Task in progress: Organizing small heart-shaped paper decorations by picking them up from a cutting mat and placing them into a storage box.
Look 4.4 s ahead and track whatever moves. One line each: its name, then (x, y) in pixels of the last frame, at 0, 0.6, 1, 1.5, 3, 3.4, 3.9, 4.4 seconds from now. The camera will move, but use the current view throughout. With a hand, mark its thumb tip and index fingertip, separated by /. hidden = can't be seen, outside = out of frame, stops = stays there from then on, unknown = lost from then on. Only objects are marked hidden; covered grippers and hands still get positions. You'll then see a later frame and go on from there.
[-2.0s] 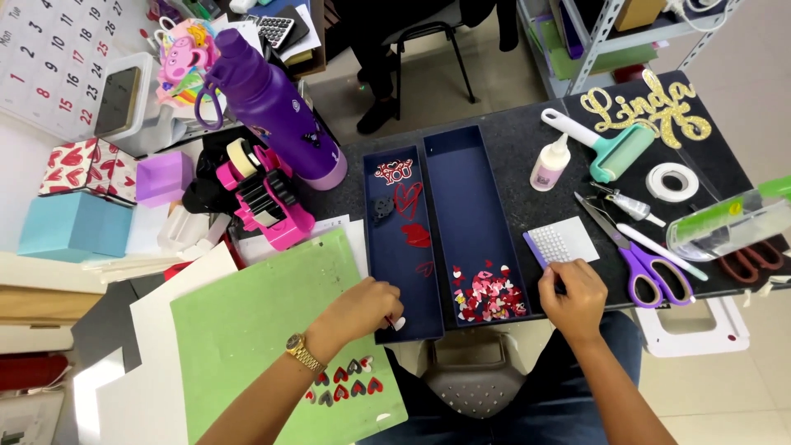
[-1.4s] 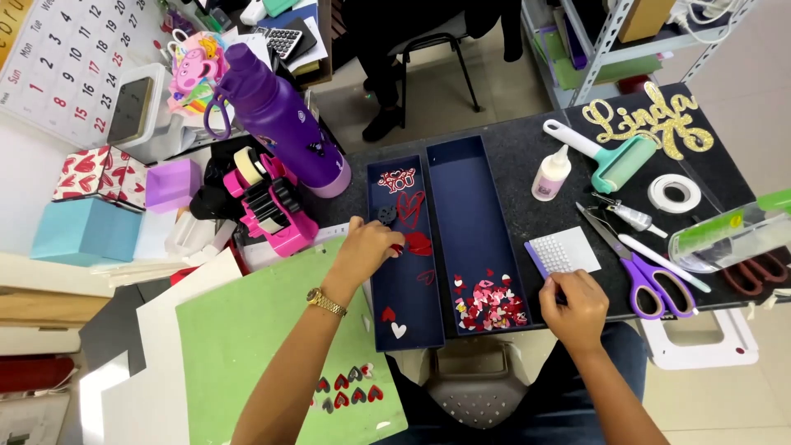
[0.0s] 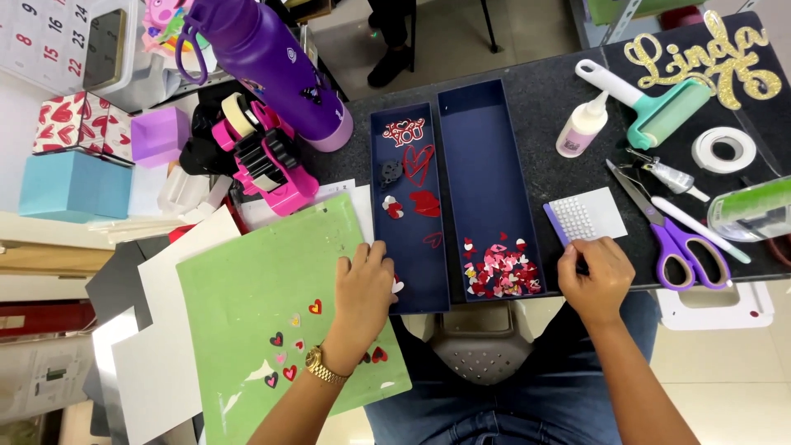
plain white paper heart: (397, 286) hidden hidden hidden (395, 293) (395, 252) (395, 210) (393, 210)
plain red paper heart: hidden (398, 288) (401, 294) (399, 289) hidden hidden (400, 211) (398, 206)
left hand: (388, 301)/(385, 274) (392, 303)/(389, 288) (390, 299)/(405, 281) (392, 300)/(398, 284) (394, 301)/(397, 294) (393, 300)/(391, 294) (392, 217)/(395, 204) (429, 277)/(432, 244)

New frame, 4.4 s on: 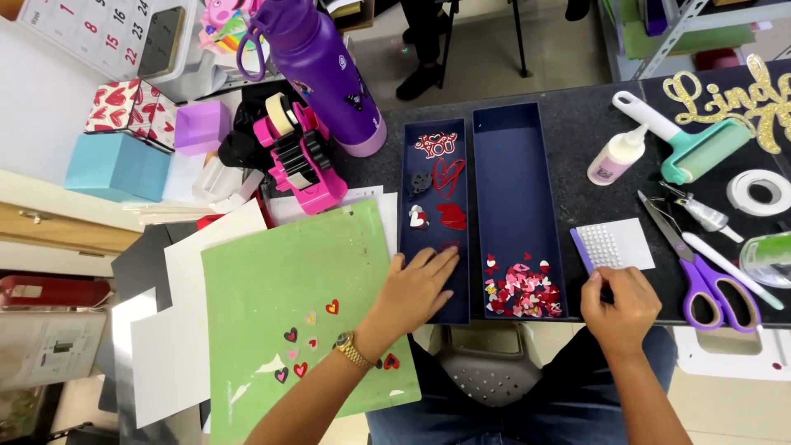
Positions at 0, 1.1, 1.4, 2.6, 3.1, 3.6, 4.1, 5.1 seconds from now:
gray paper heart with yellow center: (310, 318) (310, 318) (310, 319) (310, 323) (313, 322) (305, 329) (297, 336) (285, 303)
left hand: (449, 289)/(455, 256) (314, 329)/(305, 322) (312, 327)/(309, 327) (306, 334)/(300, 331) (309, 334)/(304, 335) (301, 342)/(294, 345) (294, 347)/(287, 341) (278, 320)/(279, 310)
right hand: (602, 272)/(597, 279) (623, 262)/(617, 262) (616, 264)/(615, 263) (331, 312)/(332, 305) (326, 317)/(325, 310) (329, 317)/(330, 309) (323, 323)/(325, 312) (356, 295)/(352, 290)

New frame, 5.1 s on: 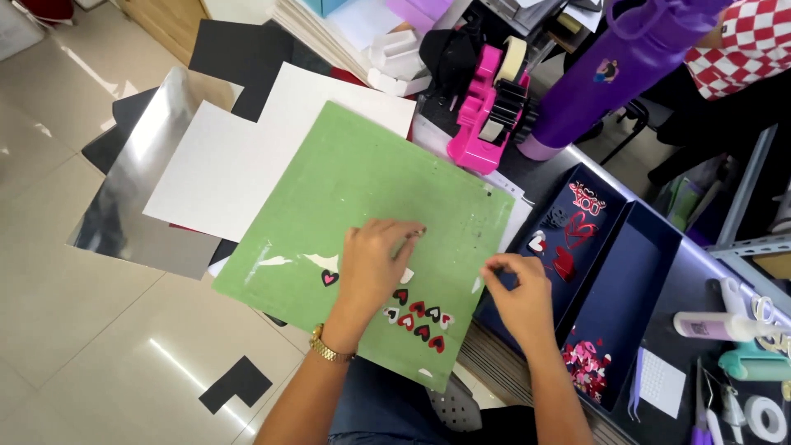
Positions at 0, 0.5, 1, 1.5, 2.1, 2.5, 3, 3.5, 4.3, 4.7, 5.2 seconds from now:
gray paper heart with yellow center: (420, 231) (361, 268) (519, 275) (521, 269) (523, 263) stops
black paper heart with red center: (364, 252) (364, 252) (364, 252) (364, 252) (364, 252) (368, 251) (360, 251) (351, 251) (346, 256) stops
left hand: (412, 243)/(422, 235) (357, 279)/(363, 268) (511, 275)/(516, 276) (540, 249)/(536, 263) (370, 264)/(365, 244) (366, 261)/(362, 255) (359, 262)/(357, 258) (353, 261)/(352, 248) (349, 267)/(350, 252) stops
right hand: (479, 274)/(483, 267) (410, 283)/(409, 272) (552, 290)/(554, 287) (542, 289)/(543, 291) (482, 279)/(482, 270) (390, 281)/(385, 270) (382, 279)/(380, 273) (382, 279)/(378, 276) (385, 278)/(381, 274) (384, 278)/(381, 274) (385, 284)/(383, 285)

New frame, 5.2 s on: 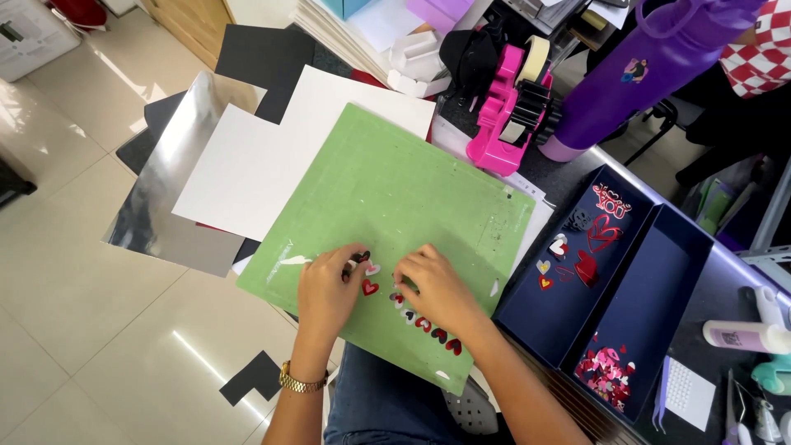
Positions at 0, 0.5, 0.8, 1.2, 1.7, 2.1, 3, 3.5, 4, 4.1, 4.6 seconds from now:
black paper heart with red center: (361, 257) (348, 258) (348, 258) (403, 262) (477, 283) (531, 299) stops
gray paper heart with red center: (397, 277) (397, 279) (399, 279) (441, 288) (555, 293) stops
left hand: (364, 266)/(364, 253) (350, 269)/(351, 254) (349, 270)/(351, 255) (409, 272)/(414, 257) (546, 302)/(554, 294) (520, 298)/(521, 283) (375, 279)/(374, 275) (375, 283)/(374, 278) (374, 280)/(377, 271) (371, 279)/(374, 270) (381, 279)/(384, 274)
right hand: (402, 286)/(400, 286) (400, 286)/(397, 276) (400, 287)/(397, 281) (446, 292)/(439, 281) (564, 301)/(566, 294) (560, 293)/(562, 288) (424, 304)/(423, 302) (427, 310)/(423, 313) (428, 309)/(427, 303) (428, 309)/(428, 301) (432, 314)/(438, 318)

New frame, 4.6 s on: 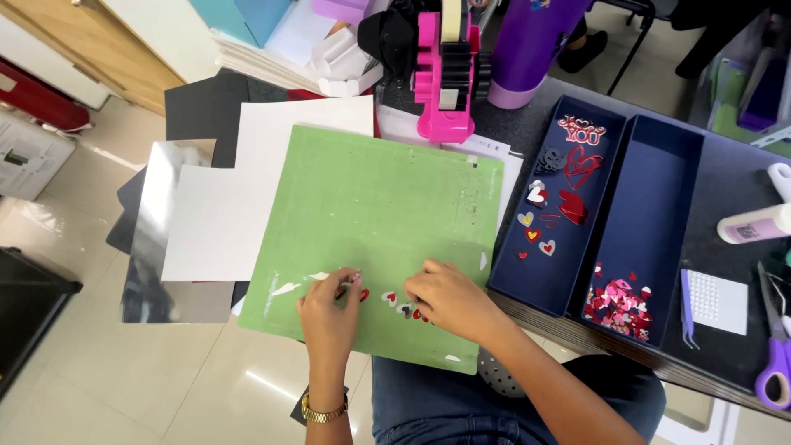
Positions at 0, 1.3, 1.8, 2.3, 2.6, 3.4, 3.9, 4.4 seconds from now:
gray paper heart with pink center: (356, 277) (540, 280) stops
red paper heart with pink center: (363, 294) (363, 294) hidden hidden hidden (557, 264) stops
black paper heart with pink center: hidden (337, 292) (381, 289) (429, 285) (460, 283) (533, 280) stops
left hand: (359, 284)/(361, 278) (335, 300)/(327, 286) (335, 295)/(329, 286) unknown
right hand: (420, 301)/(425, 304) (408, 302)/(400, 291) (354, 303)/(359, 302) (374, 315)/(372, 315) (533, 267)/(533, 265) (553, 268)/(549, 265) (436, 310)/(436, 301) (446, 295)/(440, 295)

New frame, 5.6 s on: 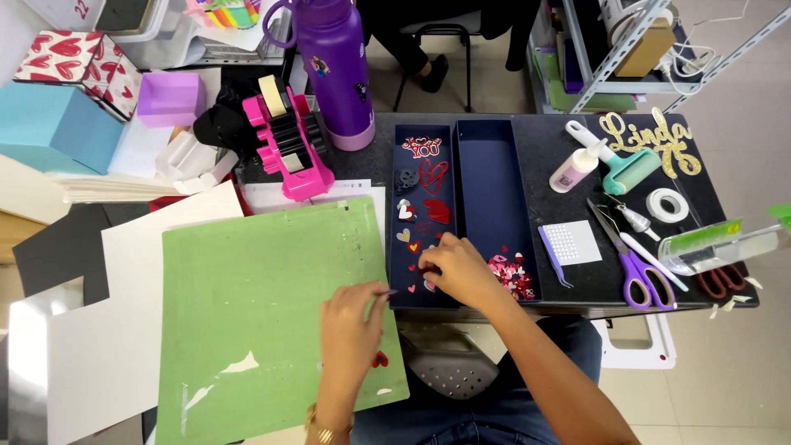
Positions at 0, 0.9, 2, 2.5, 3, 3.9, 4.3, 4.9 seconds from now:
gray paper heart with red center: (391, 293) (403, 279) (403, 279) (403, 279) (403, 279) (403, 279) (403, 279) hidden
white paper heart with red center: (372, 336) (372, 336) hidden hidden hidden (451, 301) stops
black paper heart with white center: (358, 337) (358, 337) (352, 344) (351, 345) (352, 344) (356, 343) (350, 334) (435, 279)
left hand: (383, 298)/(385, 294) (349, 345)/(342, 332) (360, 346)/(346, 330) (359, 351)/(349, 338) (358, 350)/(351, 340) (362, 348)/(359, 341) (357, 342)/(351, 330) (432, 285)/(440, 275)
right hand: (427, 275)/(424, 271) (378, 339)/(380, 330) (390, 345)/(389, 347) (438, 295)/(438, 298) (443, 299)/(439, 290) (462, 301)/(456, 300) (501, 354)/(494, 347) (542, 394)/(537, 387)

